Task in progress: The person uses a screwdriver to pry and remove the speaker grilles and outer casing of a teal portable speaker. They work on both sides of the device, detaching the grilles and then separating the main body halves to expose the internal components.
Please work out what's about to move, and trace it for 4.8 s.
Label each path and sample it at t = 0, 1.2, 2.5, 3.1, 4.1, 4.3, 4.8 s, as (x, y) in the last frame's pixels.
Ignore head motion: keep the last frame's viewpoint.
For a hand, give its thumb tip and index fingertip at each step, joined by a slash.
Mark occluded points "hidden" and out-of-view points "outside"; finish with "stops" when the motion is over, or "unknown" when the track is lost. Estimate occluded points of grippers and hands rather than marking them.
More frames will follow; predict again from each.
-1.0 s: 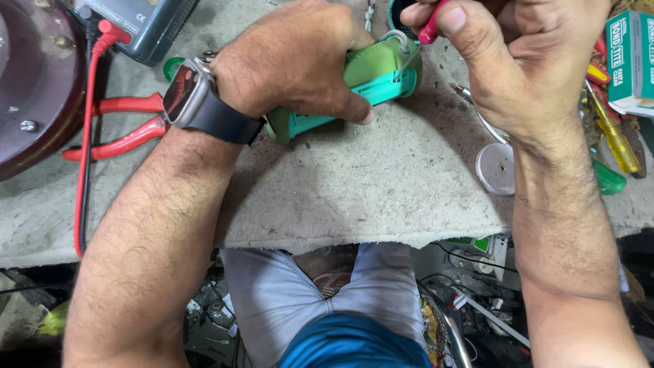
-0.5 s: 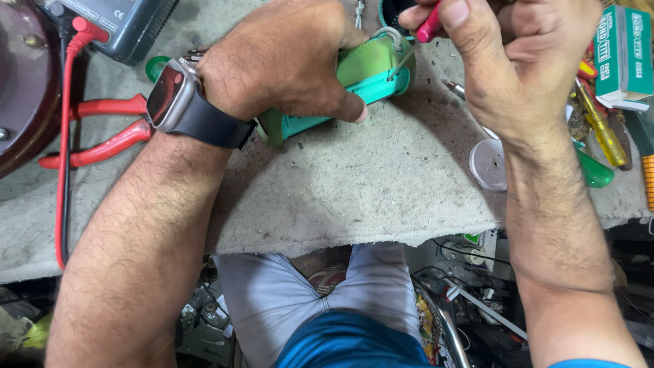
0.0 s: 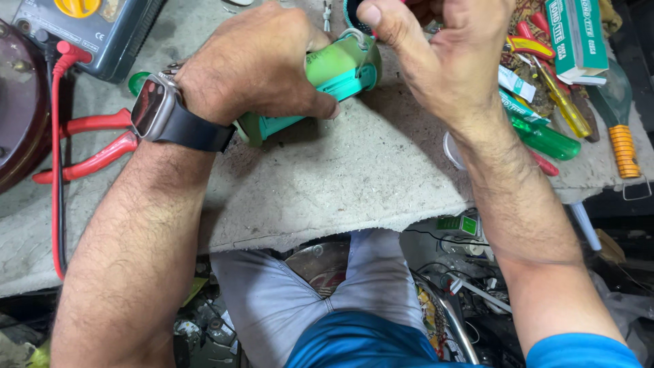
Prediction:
pink-handled screwdriver: (376, 34) (385, 33) (390, 36) (386, 43) (395, 122) stops
left hand: (323, 112)/(323, 74) (326, 114)/(319, 74) (326, 115)/(320, 77) (331, 114)/(320, 74) (323, 34)/(313, 55) (321, 39)/(300, 63) (329, 34)/(321, 50)
right hand: (368, 3)/outside (377, 32)/(398, 31) (390, 48)/(398, 37) (393, 22)/(404, 31) (411, 73)/(416, 64) (409, 76)/(412, 65) (396, 62)/(403, 57)

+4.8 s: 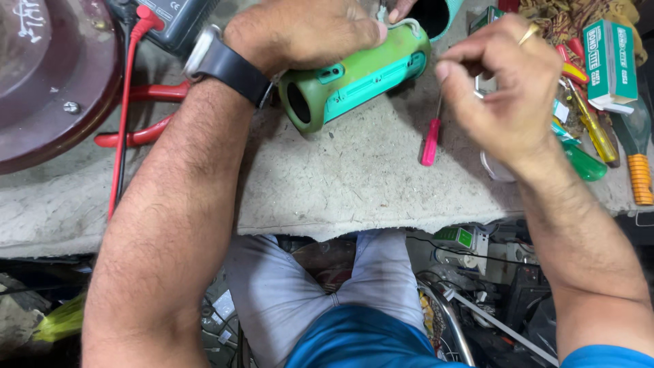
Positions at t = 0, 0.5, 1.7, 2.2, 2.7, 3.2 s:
green and teal portable speaker: (355, 76) (363, 75) (373, 73) (361, 68) (358, 75) (358, 82)
pink-handled screwdriver: (433, 127) hidden hidden hidden (435, 135) (415, 7)
left hand: (384, 33)/(369, 48) (390, 38)/(381, 35) (399, 20)/(371, 26) (390, 18)/(367, 30) (393, 34)/(357, 55) (387, 50)/(370, 38)
right hand: (448, 68)/(456, 64) (352, 91)/(361, 90) (366, 95)/(361, 87) (367, 100)/(364, 77) (450, 140)/(423, 121) (421, 29)/outside

